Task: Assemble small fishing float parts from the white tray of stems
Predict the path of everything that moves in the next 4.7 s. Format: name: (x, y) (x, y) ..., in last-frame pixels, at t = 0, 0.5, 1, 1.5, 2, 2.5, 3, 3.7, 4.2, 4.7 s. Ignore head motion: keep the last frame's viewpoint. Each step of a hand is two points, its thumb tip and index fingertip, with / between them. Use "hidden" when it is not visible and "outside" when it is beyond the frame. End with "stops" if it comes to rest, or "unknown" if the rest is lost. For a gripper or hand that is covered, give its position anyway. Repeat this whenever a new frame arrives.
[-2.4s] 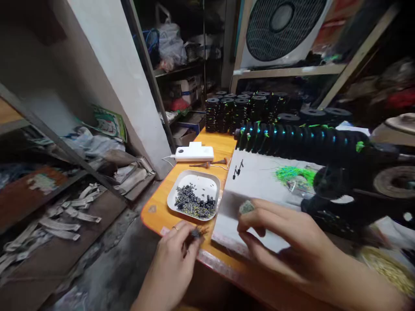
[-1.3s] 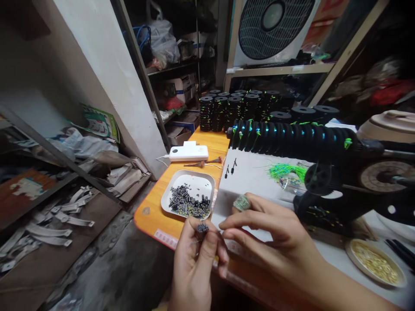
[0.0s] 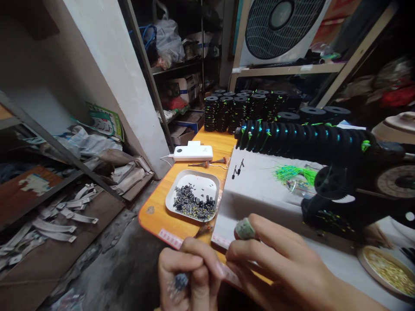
bundle of gray-tipped stems: (180, 282) (141, 197) (185, 182) (201, 228) (199, 228) (198, 229) (196, 229) (197, 239) (184, 231) (198, 233)
left hand: (197, 263)/(199, 269) (154, 191)/(150, 196) (194, 185)/(190, 189) (226, 224)/(215, 232) (229, 226)/(223, 238) (232, 227)/(225, 235) (220, 236)/(222, 242) (216, 237)/(213, 234) (194, 232)/(197, 226) (213, 231)/(209, 234)
right hand: (240, 250)/(235, 266) (249, 231)/(239, 246) (246, 238)/(239, 253) (248, 238)/(254, 257) (251, 249)/(264, 263) (243, 238)/(253, 252) (242, 230)/(239, 243) (252, 190)/(231, 182) (235, 233)/(232, 247) (226, 248)/(218, 251)

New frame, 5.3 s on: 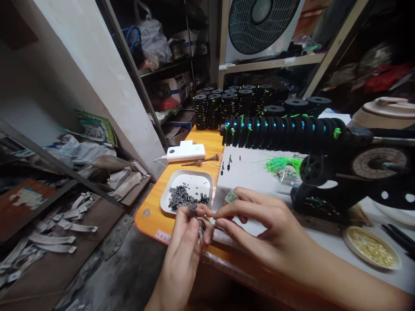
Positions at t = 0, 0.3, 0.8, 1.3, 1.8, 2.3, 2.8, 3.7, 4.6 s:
bundle of gray-tipped stems: (193, 211) (182, 212) (182, 213) (181, 214) (191, 219) (183, 217) (203, 211) (197, 226) (193, 231)
bundle of orange-tipped stems: hidden hidden hidden hidden hidden (218, 226) (219, 214) (208, 222) (200, 226)
left hand: (196, 216)/(205, 209) (193, 211)/(197, 219) (193, 212)/(196, 219) (191, 213)/(196, 220) (203, 219)/(202, 224) (184, 212)/(188, 220) (211, 215)/(212, 221) (218, 225)/(214, 224) (218, 228)/(214, 230)
right hand: (224, 217)/(217, 227) (225, 218)/(217, 225) (224, 221)/(216, 229) (224, 223)/(215, 230) (220, 231)/(212, 235) (244, 206)/(243, 216) (234, 212)/(231, 221) (228, 221)/(222, 230) (228, 221)/(229, 235)

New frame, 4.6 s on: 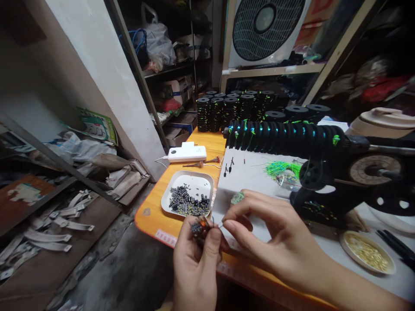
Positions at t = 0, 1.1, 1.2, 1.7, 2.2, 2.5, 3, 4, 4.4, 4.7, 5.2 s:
bundle of gray-tipped stems: (196, 230) (186, 230) (185, 227) (182, 232) (180, 236) (183, 233) (186, 232) (204, 224) (206, 223) (192, 230) (193, 234)
bundle of orange-tipped stems: (203, 225) (193, 229) (192, 224) (187, 229) (186, 232) (188, 230) (192, 228) hidden hidden hidden hidden
left hand: (221, 227)/(217, 230) (205, 228)/(210, 248) (203, 224)/(209, 247) (201, 228)/(202, 241) (200, 230)/(201, 244) (200, 228)/(202, 241) (202, 226)/(208, 240) (209, 224)/(216, 233) (217, 224)/(218, 228) (202, 224)/(205, 242) (202, 228)/(205, 245)
right hand: (231, 221)/(231, 235) (230, 221)/(235, 240) (230, 220)/(231, 237) (229, 227)/(224, 237) (228, 227)/(224, 238) (229, 227)/(223, 238) (229, 230)/(223, 241) (223, 222)/(216, 227) (228, 223)/(225, 234) (227, 224)/(221, 234) (226, 229)/(218, 240)

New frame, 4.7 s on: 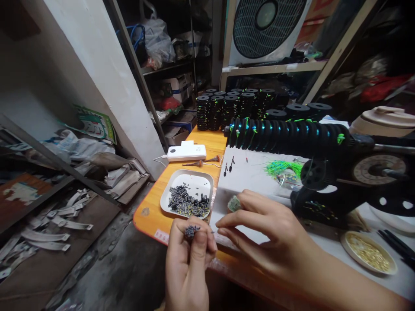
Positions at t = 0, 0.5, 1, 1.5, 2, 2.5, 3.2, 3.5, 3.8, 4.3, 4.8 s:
bundle of gray-tipped stems: (191, 232) (193, 235) (195, 234) (196, 232) (175, 234) (133, 269) (188, 236) (203, 226) (210, 233) (191, 245) (197, 238)
left hand: (202, 226)/(206, 243) (202, 230)/(205, 247) (201, 229)/(206, 248) (203, 226)/(207, 247) (189, 227)/(193, 245) (162, 251)/(165, 259) (160, 256)/(159, 271) (215, 228)/(215, 237) (220, 228)/(220, 242) (197, 234)/(203, 254) (205, 232)/(207, 251)
right hand: (228, 225)/(222, 235) (226, 231)/(219, 241) (225, 229)/(219, 239) (223, 233)/(218, 236) (233, 228)/(228, 243) (238, 223)/(229, 228) (242, 219)/(230, 228) (230, 227)/(223, 235) (226, 223)/(218, 233) (227, 229)/(221, 240) (228, 229)/(217, 239)

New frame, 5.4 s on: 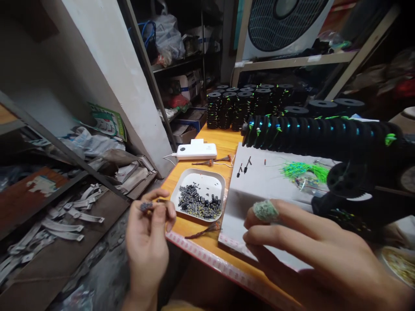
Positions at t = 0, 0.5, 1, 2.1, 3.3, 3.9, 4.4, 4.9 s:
bundle of gray-tipped stems: (147, 207) (180, 193) (203, 183) (210, 237) (188, 236) (198, 217) (211, 246) (179, 244)
small black float part: hidden hidden hidden (234, 242) (239, 240) (250, 206) (257, 184) (267, 178)
left hand: (166, 203)/(160, 210) (207, 190)/(212, 195) (219, 197)/(220, 196) (238, 241)/(226, 230) (233, 239)/(225, 245) (227, 225)/(225, 227) (240, 242)/(243, 244) (215, 242)/(208, 237)
right hand: (260, 239)/(249, 248) (263, 223)/(260, 233) (265, 217)/(261, 228) (260, 250)/(262, 258) (254, 252)/(244, 242) (286, 247)/(251, 237) (276, 182)/(258, 181) (245, 263)/(246, 284)

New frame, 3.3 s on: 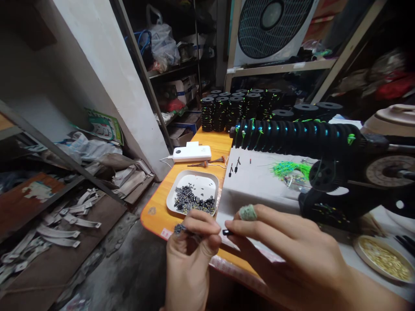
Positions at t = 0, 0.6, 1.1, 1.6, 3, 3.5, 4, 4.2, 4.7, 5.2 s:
bundle of gray-tipped stems: (180, 229) (190, 213) (201, 238) (172, 237) (200, 229) (199, 227) (183, 242) (163, 233) (189, 219) (189, 222)
small black float part: (226, 232) (236, 201) (243, 182) (251, 176) stops
left hand: (219, 230)/(213, 236) (216, 219)/(214, 222) (226, 233)/(230, 236) (204, 234)/(198, 231) (214, 226)/(213, 246) (212, 226)/(211, 243) (192, 232)/(196, 239) (179, 222)/(176, 227) (216, 225)/(213, 233) (205, 218)/(207, 218)
right hand: (238, 242)/(230, 233) (260, 232)/(235, 228) (259, 179)/(243, 179) (231, 252)/(233, 271) (232, 226)/(225, 234) (233, 227)/(227, 233) (235, 232)/(231, 242) (244, 220)/(240, 231) (237, 213)/(226, 219) (256, 169)/(251, 161)

